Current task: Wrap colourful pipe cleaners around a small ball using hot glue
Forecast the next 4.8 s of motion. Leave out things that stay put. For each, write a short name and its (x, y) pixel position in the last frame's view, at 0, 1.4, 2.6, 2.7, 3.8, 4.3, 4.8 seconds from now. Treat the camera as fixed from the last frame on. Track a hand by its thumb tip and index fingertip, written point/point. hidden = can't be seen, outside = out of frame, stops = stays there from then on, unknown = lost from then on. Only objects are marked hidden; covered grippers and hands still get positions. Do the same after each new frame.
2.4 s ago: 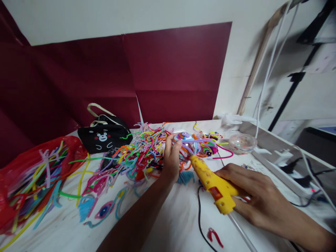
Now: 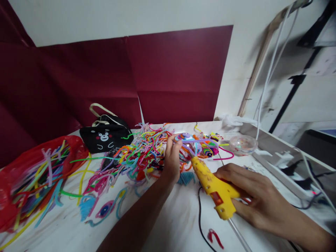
yellow hot glue gun: (217, 190) (205, 220) (207, 215) stops
ball wrapped in colourful pipe cleaners: (184, 146) hidden (195, 154) stops
right hand: (220, 190)/(213, 183) (221, 236)/(213, 223) (198, 150)/(204, 155) (196, 153)/(204, 155) (194, 156)/(206, 157) (197, 158)/(206, 157) (197, 159)/(206, 157)

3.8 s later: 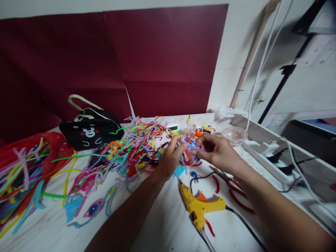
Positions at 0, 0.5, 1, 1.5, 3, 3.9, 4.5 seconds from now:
right hand: (185, 150)/(197, 151) (188, 152)/(197, 150) (188, 152)/(198, 150) (189, 152)/(198, 150) (190, 153)/(197, 149) (191, 155)/(196, 149) (190, 157)/(194, 147)

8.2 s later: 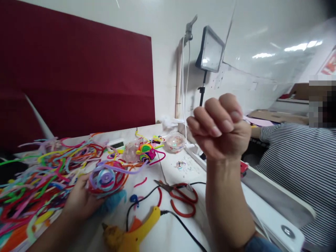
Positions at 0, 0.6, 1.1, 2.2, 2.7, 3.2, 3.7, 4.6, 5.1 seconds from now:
ball wrapped in colourful pipe cleaners: hidden (103, 174) (107, 172) (109, 179) (113, 173) stops
right hand: (213, 113)/(227, 122) (269, 101)/(267, 105) (219, 124)/(219, 124) (117, 177)/(120, 171) (112, 175)/(110, 166) (112, 175)/(109, 165) (113, 175)/(109, 159) (114, 173)/(114, 158) (115, 174)/(114, 159)

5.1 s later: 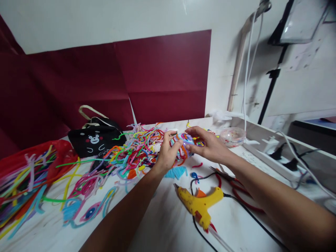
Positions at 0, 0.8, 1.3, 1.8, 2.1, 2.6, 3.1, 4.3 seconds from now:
left hand: (181, 140)/(175, 134) (180, 138)/(178, 138) (183, 142)/(179, 137) (182, 144)/(179, 138) (181, 144)/(179, 140) (182, 144)/(181, 140) (182, 145)/(181, 140) (183, 144)/(177, 140)

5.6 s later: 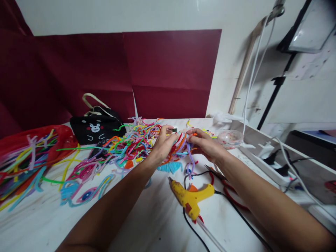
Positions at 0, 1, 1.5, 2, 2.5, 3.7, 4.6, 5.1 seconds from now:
ball wrapped in colourful pipe cleaners: (181, 143) (177, 142) (176, 142) (175, 142) (175, 142) (170, 153) (168, 154) (170, 156)
left hand: (177, 134)/(173, 130) (181, 145)/(175, 124) (176, 133)/(174, 123) (177, 135)/(174, 125) (175, 134)/(173, 123) (170, 149)/(163, 140) (166, 149)/(161, 141) (167, 151)/(163, 143)
right hand: (185, 140)/(188, 134) (187, 132)/(185, 131) (186, 133)/(183, 130) (186, 134)/(185, 131) (185, 135)/(185, 132) (176, 147)/(176, 146) (175, 145)/(176, 147) (176, 149)/(180, 149)

